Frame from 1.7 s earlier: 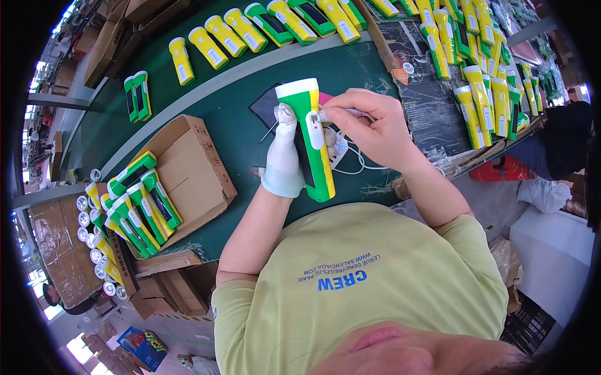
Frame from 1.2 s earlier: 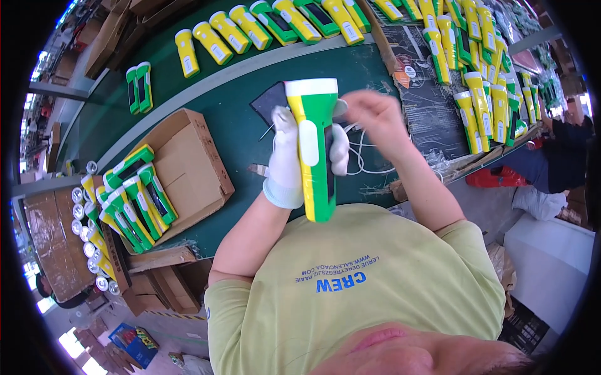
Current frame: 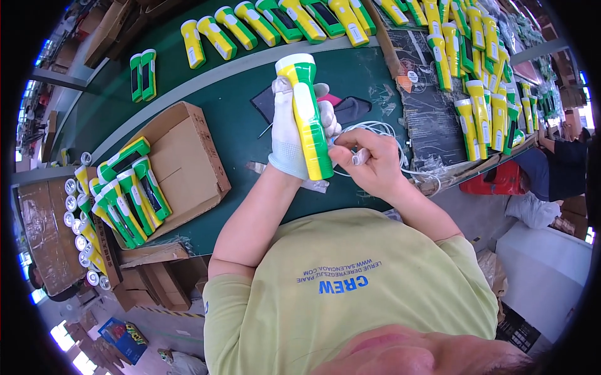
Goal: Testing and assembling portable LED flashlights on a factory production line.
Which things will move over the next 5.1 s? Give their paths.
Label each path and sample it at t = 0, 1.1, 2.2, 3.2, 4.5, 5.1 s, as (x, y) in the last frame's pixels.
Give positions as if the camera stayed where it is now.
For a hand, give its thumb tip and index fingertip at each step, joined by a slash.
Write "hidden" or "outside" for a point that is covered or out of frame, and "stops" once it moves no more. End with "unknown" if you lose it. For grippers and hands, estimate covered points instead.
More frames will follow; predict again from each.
green and yellow flashlight: (306, 114) (360, 97) (428, 60) stops
green and yellow flashlight: (193, 44) (193, 44) (190, 36) (323, 122) (310, 127) (308, 131)
white charging cable with plug: (360, 157) (401, 137) (375, 106) (379, 84) hidden (337, 129)
left hand: (278, 81)/(326, 91) (352, 127)/(333, 74) (203, 42)/(178, 48) (276, 98)/(299, 110) (315, 101)/(319, 93) (280, 96)/(318, 95)
right hand: (329, 155)/(339, 146) (392, 113)/(399, 93) (374, 103)/(382, 103) (365, 111)/(355, 75) (328, 176)/(321, 172) (346, 125)/(336, 123)

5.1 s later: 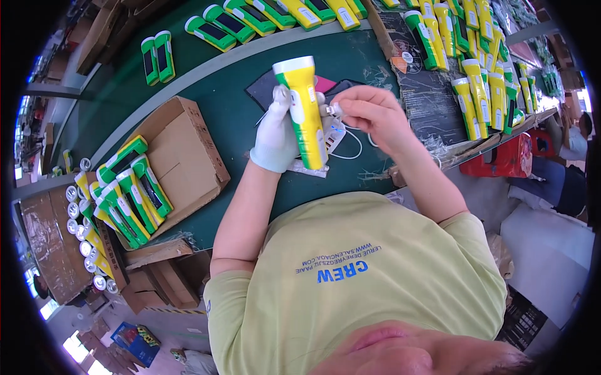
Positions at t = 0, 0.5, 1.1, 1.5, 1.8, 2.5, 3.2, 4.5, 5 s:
green and yellow flashlight: (303, 112) (297, 118) (344, 176) (323, 137) (298, 95) (420, 39) (409, 43) stops
green and yellow flashlight: (149, 61) (149, 61) (149, 61) (149, 61) (149, 61) (149, 61) (160, 16) (276, 79) (298, 86)
white charging cable with plug: (333, 111) (321, 110) (361, 140) (360, 50) (366, 125) (425, 58) (399, 85) (363, 83) hidden
left hand: (274, 82)/(312, 78) (303, 105)/(299, 91) (348, 188)/(363, 172) (298, 86)/(357, 118) (296, 84)/(308, 71) (189, 37)/(183, 33) (173, 45)/(167, 49) (277, 61)/(295, 69) (295, 69)/(300, 70)
right hand: (343, 106)/(332, 105) (331, 107)/(324, 102) (339, 150)/(355, 117) (328, 68)/(308, 70) (342, 131)/(347, 97) (415, 51)/(429, 49) (387, 76)/(396, 71) (370, 83)/(360, 68) (327, 114)/(316, 106)

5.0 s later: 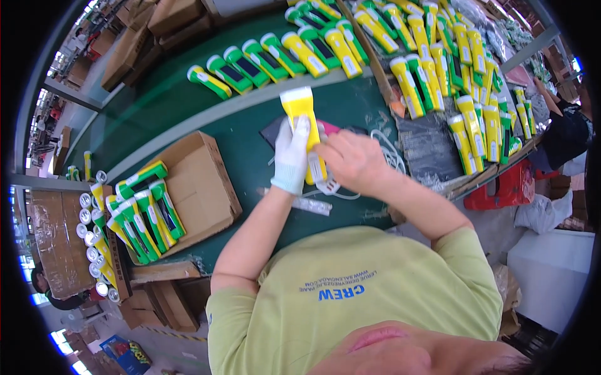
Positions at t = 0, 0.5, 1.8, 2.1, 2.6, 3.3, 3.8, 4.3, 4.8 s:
green and yellow flashlight: (304, 134) (313, 149) (318, 156) (330, 150) (305, 143) (403, 85) (438, 79) stops
green and yellow flashlight: (208, 82) (208, 82) (208, 82) (208, 82) (208, 82) (208, 82) (208, 82) (264, 74) (381, 136)
white charging cable with plug: hidden hidden (333, 150) (350, 148) (350, 193) (428, 117) (428, 119) (403, 135) (392, 137)
left hand: (303, 117)/(308, 117) (321, 131)/(323, 122) (319, 137)/(318, 127) (310, 117)/(330, 125) (285, 114)/(304, 119) (307, 115)/(309, 106) (199, 83)/(187, 90) (258, 87)/(255, 67) (268, 131)/(261, 113)
right hand: (330, 158)/(320, 151) (333, 207)/(326, 205) (340, 154)/(341, 150) (367, 152)/(367, 148) (338, 183)/(352, 170) (426, 105)/(430, 103) (423, 117)/(430, 109) (393, 131)/(400, 123) (443, 115)/(418, 106)

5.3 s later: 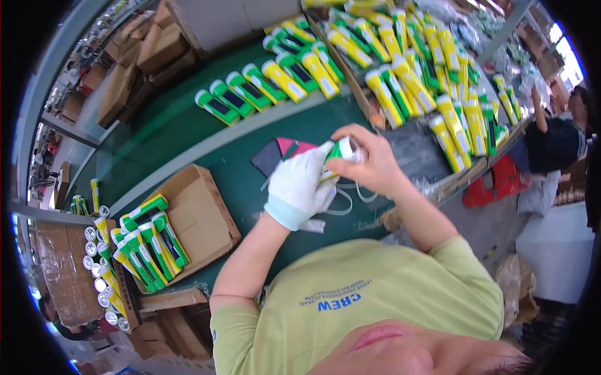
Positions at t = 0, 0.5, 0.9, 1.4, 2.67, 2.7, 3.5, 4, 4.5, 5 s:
green and yellow flashlight: (331, 161) (285, 171) (293, 163) (306, 164) (300, 157) (302, 155) (412, 83) (412, 90) stops
green and yellow flashlight: (158, 250) (158, 250) (158, 250) (158, 250) (158, 250) (158, 250) (159, 245) (268, 178) (327, 162) (282, 171)
white charging cable with plug: (358, 155) (310, 188) (313, 184) (316, 179) (329, 195) (329, 194) (403, 104) (358, 164) (374, 141) (347, 155)
left hand: (333, 176)/(324, 143) (274, 152)/(289, 152) (296, 150)/(296, 141) (281, 146)/(310, 144) (298, 150)/(300, 146) (302, 150)/(305, 145) (162, 230)/(134, 224) (275, 186)/(261, 150) (285, 169)/(274, 148) (269, 150)/(290, 151)
right hand: (334, 161)/(340, 135) (320, 186)/(314, 180) (315, 206)/(310, 205) (323, 180)/(315, 183) (323, 194)/(326, 162) (324, 193)/(326, 160) (399, 105)/(407, 88) (338, 168)/(335, 141) (352, 150)/(355, 139) (356, 152)/(347, 146)

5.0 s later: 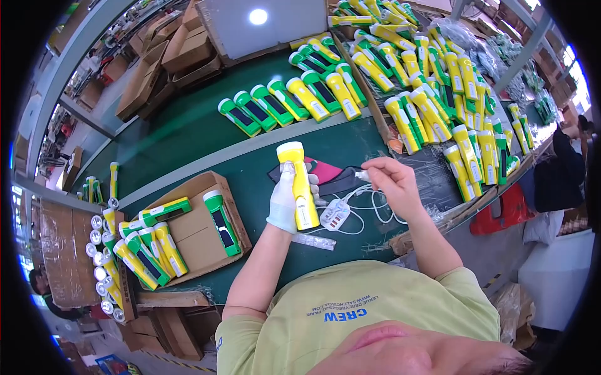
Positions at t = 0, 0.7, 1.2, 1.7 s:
green and yellow flashlight: (298, 185) (301, 182) (315, 192) (317, 200)
white charging cable with plug: (362, 174) (327, 229) (332, 197) (334, 202)
left hand: (286, 163)/(307, 166) (305, 161)/(312, 159) (296, 172)/(325, 172) (321, 198)/(313, 180)
right hand: (371, 172)/(363, 166) (327, 242)/(323, 238) (339, 194)/(331, 194) (341, 197)/(337, 193)

